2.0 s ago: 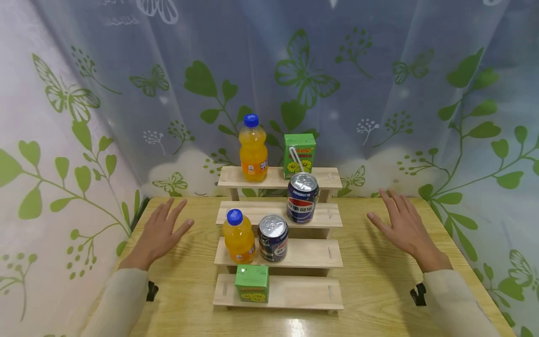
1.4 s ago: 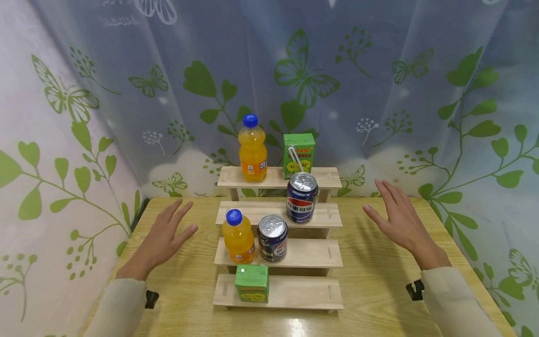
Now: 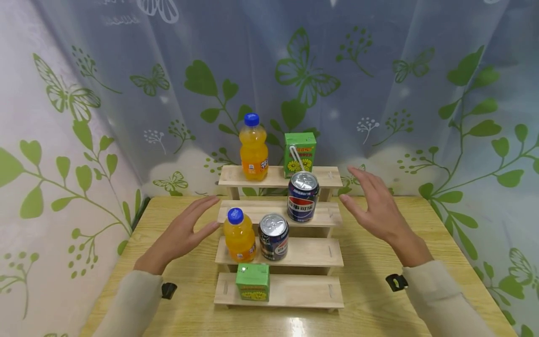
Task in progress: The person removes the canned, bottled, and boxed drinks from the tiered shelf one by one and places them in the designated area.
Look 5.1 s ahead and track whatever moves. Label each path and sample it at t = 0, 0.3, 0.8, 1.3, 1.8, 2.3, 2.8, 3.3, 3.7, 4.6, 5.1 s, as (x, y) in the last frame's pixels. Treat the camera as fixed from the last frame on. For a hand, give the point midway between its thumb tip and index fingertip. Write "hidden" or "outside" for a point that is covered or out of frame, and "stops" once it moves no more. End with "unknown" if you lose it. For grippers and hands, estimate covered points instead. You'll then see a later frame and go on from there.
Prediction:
green drink carton with straw: (300, 154) (300, 154) (300, 154) (300, 154) (300, 154) (300, 154) (300, 154) (299, 153) (307, 148) (359, 149) (374, 164)
right hand: (341, 182) (334, 182) (322, 182) (318, 171) (313, 155) (307, 146) (302, 144) (302, 143) (311, 137) (362, 138) (379, 153)

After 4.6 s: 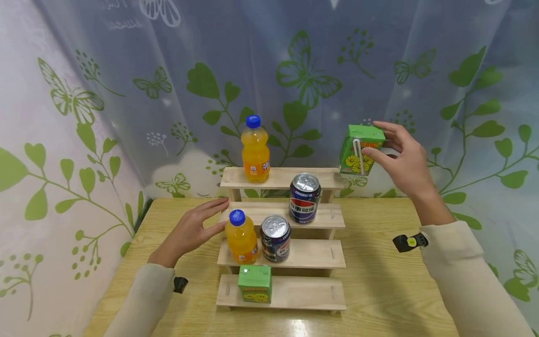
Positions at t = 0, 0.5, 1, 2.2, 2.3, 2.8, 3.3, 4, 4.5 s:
green drink carton with straw: (360, 150) (376, 165) (375, 186) (369, 221) (368, 222) (367, 225) (367, 225) (363, 229) (363, 229)
right hand: (363, 139) (381, 154) (378, 176) (370, 210) (370, 211) (370, 214) (371, 214) (369, 201) (363, 181)

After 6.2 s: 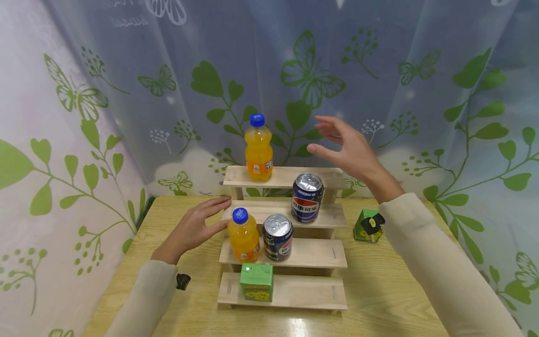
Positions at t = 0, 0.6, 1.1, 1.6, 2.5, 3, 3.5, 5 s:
orange soda bottle with blue cap: (259, 151) (259, 151) (259, 151) (259, 151) (258, 151) (263, 147) (290, 132) (385, 147)
right hand: (310, 135) (284, 134) (270, 129) (261, 132) (255, 140) (260, 136) (287, 122) (378, 135)

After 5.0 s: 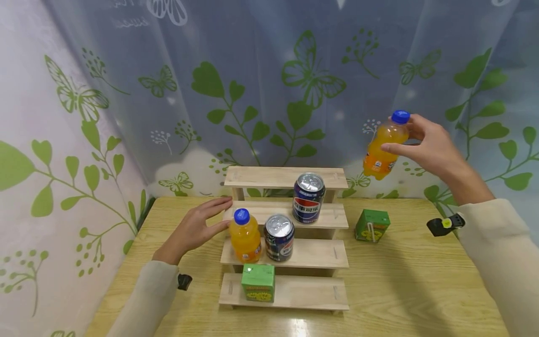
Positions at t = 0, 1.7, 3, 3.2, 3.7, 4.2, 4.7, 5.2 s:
orange soda bottle with blue cap: (386, 147) (416, 208) (407, 225) stops
right hand: (379, 135) (413, 196) (406, 212) (404, 213) (402, 212) (405, 197) (388, 187) (365, 183)

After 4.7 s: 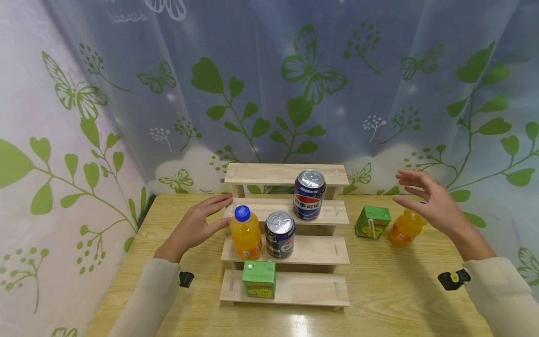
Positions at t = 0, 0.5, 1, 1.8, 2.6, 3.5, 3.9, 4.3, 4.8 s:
blue Pepsi can: (309, 195) (309, 195) (309, 195) (309, 195) (308, 195) (325, 192) (344, 191) (361, 195) (382, 202)
right hand: (389, 184) (366, 179) (347, 177) (318, 179) (307, 184) (324, 182) (341, 181) (360, 184) (381, 191)

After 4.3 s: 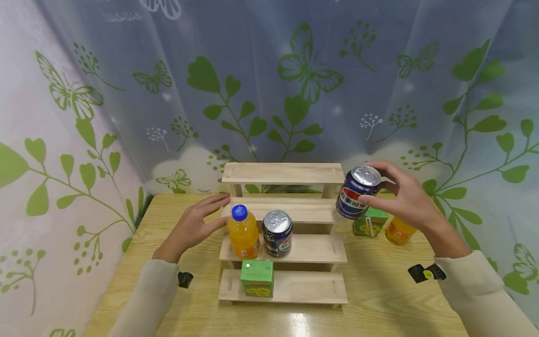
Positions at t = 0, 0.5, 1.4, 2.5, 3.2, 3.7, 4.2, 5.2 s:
blue Pepsi can: (358, 193) (379, 200) (384, 222) (379, 240) (376, 245) stops
right hand: (357, 183) (378, 189) (382, 212) (378, 230) (374, 234) (374, 232) (371, 220) (336, 203)

